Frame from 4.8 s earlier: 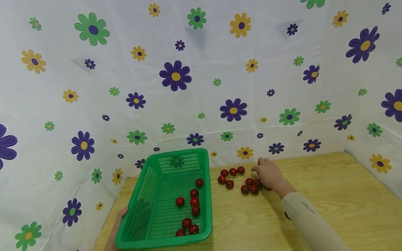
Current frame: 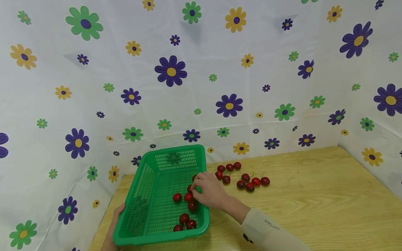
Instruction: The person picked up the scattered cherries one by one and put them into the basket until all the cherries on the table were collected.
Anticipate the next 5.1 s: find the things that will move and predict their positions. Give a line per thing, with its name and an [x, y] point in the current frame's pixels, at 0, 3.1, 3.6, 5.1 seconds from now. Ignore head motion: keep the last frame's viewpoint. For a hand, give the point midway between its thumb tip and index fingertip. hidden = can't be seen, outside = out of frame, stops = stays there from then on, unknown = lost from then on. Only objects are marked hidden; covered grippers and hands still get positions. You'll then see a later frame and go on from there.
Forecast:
dark red cherry: [265, 181] [265, 181] [265, 181] [261, 172]
right hand: [187, 187] [239, 169] [255, 167] [248, 162]

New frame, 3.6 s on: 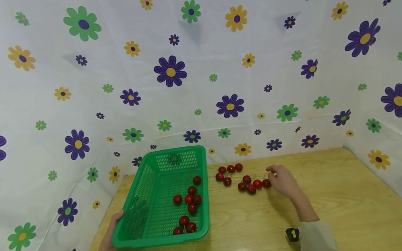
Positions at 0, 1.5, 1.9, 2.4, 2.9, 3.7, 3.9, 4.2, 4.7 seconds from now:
dark red cherry: [266, 183] [263, 174] [247, 167] [224, 165] hidden hidden hidden [196, 220] [196, 220]
right hand: [257, 169] [250, 163] [240, 158] [214, 157] [191, 173] [182, 200] stops

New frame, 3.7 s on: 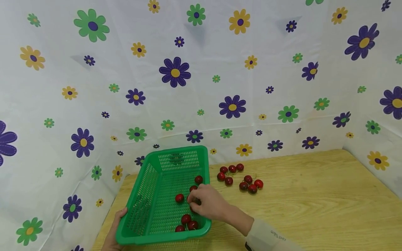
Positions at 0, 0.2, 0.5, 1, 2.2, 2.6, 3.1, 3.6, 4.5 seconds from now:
right hand: [185, 199] [185, 200] [185, 200] [184, 199] [184, 198] [184, 198] [185, 198] [186, 192] [242, 164]

